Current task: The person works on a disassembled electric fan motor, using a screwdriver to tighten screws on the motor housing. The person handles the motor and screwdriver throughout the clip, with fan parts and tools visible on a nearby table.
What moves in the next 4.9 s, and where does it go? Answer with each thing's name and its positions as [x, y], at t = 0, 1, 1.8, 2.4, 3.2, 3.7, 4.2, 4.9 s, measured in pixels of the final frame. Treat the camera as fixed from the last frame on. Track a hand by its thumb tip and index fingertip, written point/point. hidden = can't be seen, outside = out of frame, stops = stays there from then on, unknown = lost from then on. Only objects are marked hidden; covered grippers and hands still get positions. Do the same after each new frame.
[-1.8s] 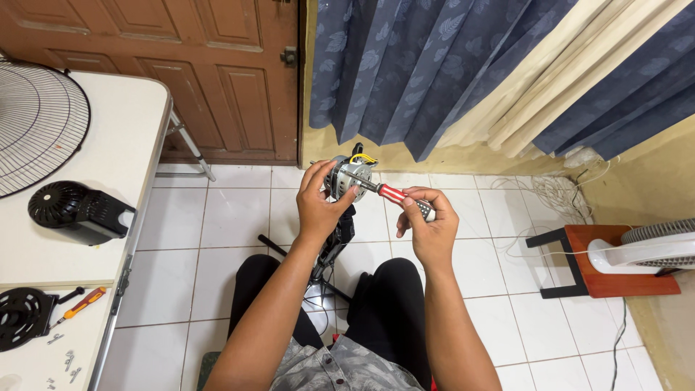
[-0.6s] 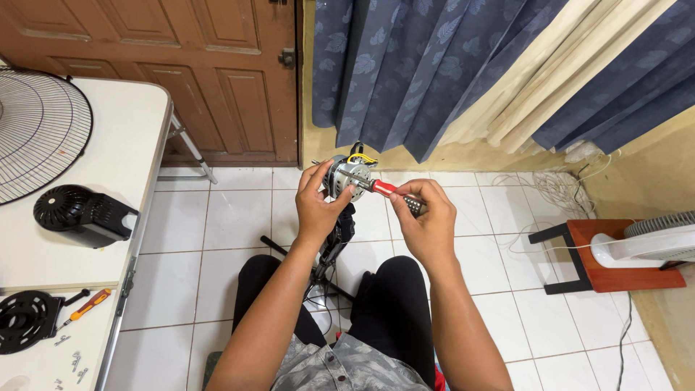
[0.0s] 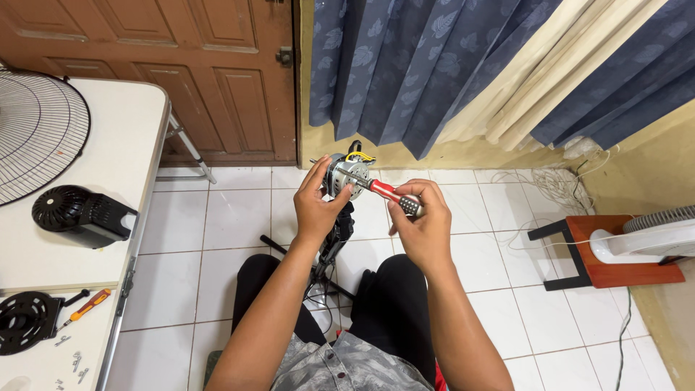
red and white flag-patterned screwdriver: [381, 190] [381, 192] [387, 189] [402, 177] [405, 177] [405, 177] [402, 178] [397, 181]
left hand: [351, 186]/[331, 156] [351, 187]/[330, 158] [356, 188]/[334, 160] [339, 169]/[341, 165] [342, 166]/[343, 164] [341, 165]/[343, 163] stops
right hand: [390, 204]/[398, 194] [390, 208]/[412, 194] [400, 190]/[407, 191] [411, 184]/[420, 171] [413, 185]/[423, 175] [423, 179]/[433, 169] [420, 191]/[436, 173] [421, 177]/[422, 189]

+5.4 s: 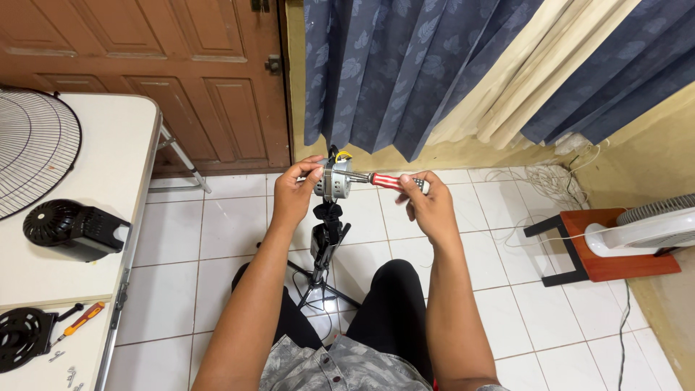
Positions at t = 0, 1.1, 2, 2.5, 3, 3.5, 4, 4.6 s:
right hand: [401, 176]/[404, 179] [399, 186]/[417, 167] [402, 174]/[406, 181] [397, 179]/[403, 185] [398, 179]/[402, 185] [399, 183]/[406, 181] stops

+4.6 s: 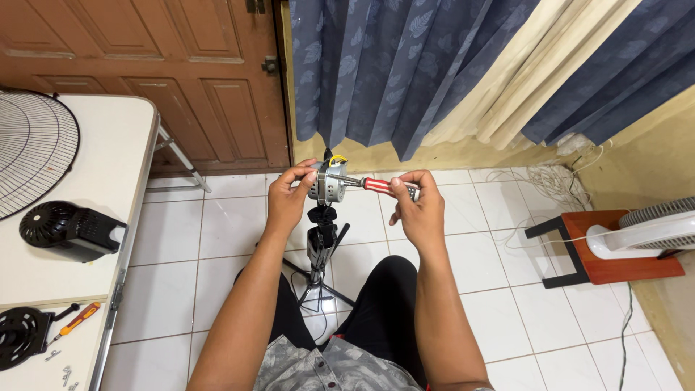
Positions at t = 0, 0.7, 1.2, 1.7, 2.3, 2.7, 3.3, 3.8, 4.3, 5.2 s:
red and white flag-patterned screwdriver: [375, 186] [373, 184] [367, 188] [368, 188] [369, 191] [368, 190] [362, 189] [359, 188] stops
left hand: [315, 175]/[317, 172] [312, 172]/[314, 169] [320, 180]/[313, 171] [345, 194]/[311, 171] [341, 191]/[313, 170] [337, 192]/[307, 171] [333, 192]/[304, 170] [330, 191]/[301, 172] stops
right hand: [394, 180]/[399, 181] [386, 190]/[402, 177] [377, 194]/[390, 188] [379, 196]/[388, 191] [385, 197]/[400, 188] [384, 194]/[392, 193] [380, 195]/[387, 186] [373, 193]/[389, 179] [366, 201]/[389, 182] [371, 192]/[385, 201]

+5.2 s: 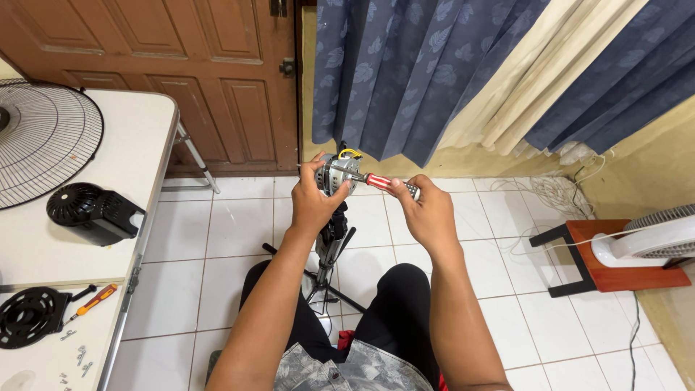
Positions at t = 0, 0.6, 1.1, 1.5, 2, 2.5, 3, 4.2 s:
right hand: [392, 183]/[405, 193] [394, 181]/[405, 195] [390, 182]/[405, 189] [382, 197]/[401, 187] [385, 196]/[405, 186] [384, 204]/[401, 187] [386, 196]/[398, 196] [382, 200]/[394, 189]

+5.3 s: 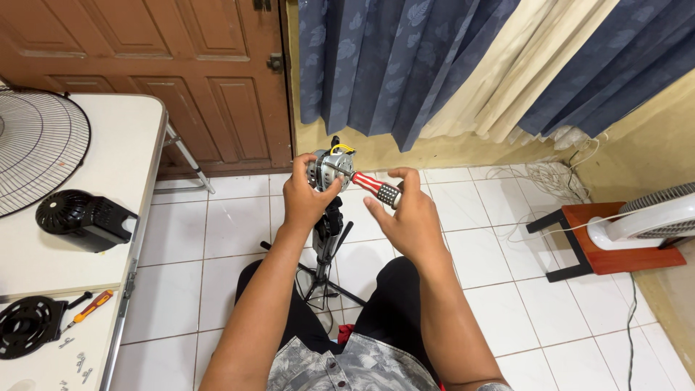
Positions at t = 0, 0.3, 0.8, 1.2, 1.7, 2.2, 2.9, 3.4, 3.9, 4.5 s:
red and white flag-patterned screwdriver: [364, 181] [363, 178] [363, 178] [358, 179] [359, 181] [359, 183] [401, 196] [387, 173] [365, 174] [366, 173]
left hand: [341, 177]/[316, 158] [340, 178]/[315, 157] [340, 180]/[316, 158] [337, 179]/[314, 158] [342, 180]/[316, 159] [339, 180]/[315, 159] [336, 182]/[317, 158] [312, 178]/[308, 156] [317, 176]/[307, 156] [328, 178]/[315, 155]
right hand: [367, 197]/[393, 176] [373, 188]/[390, 188] [372, 187]/[392, 187] [364, 193]/[381, 185] [367, 196]/[374, 181] [362, 196]/[372, 184] [396, 209]/[403, 200] [368, 170]/[367, 158] [348, 174]/[351, 165] [348, 173]/[351, 163]

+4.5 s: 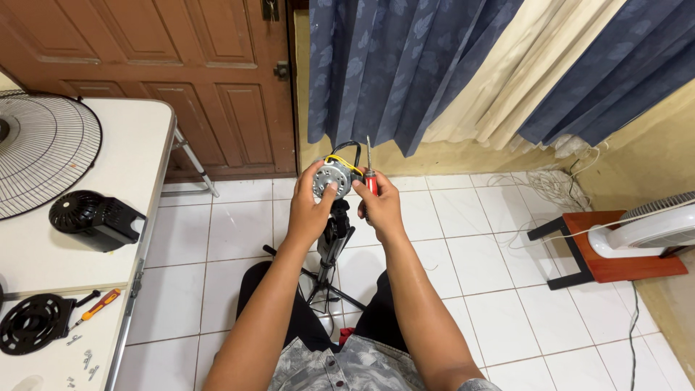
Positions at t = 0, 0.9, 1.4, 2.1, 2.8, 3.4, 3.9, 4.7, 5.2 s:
red and white flag-patterned screwdriver: [370, 180] [380, 179] [384, 175] [378, 177] [378, 183] [376, 179] [382, 183] [374, 184] [257, 243]
silver fan motor with yellow wires: [332, 179] [334, 181] [331, 180] [328, 172] [335, 180] [338, 174] [339, 172] [319, 173] [319, 173]
left hand: [334, 184]/[321, 161] [340, 188]/[325, 164] [337, 188]/[321, 164] [338, 182]/[313, 151] [346, 187]/[328, 161] [343, 187]/[319, 153] [340, 186]/[318, 157] [307, 193]/[281, 168] [220, 251]/[209, 240]
right hand: [353, 180]/[356, 169] [362, 175]/[366, 168] [363, 172]/[368, 166] [360, 178]/[363, 165] [358, 182]/[362, 173] [356, 176]/[368, 157] [361, 180]/[375, 160] [354, 184]/[362, 165] [245, 254]/[241, 238]

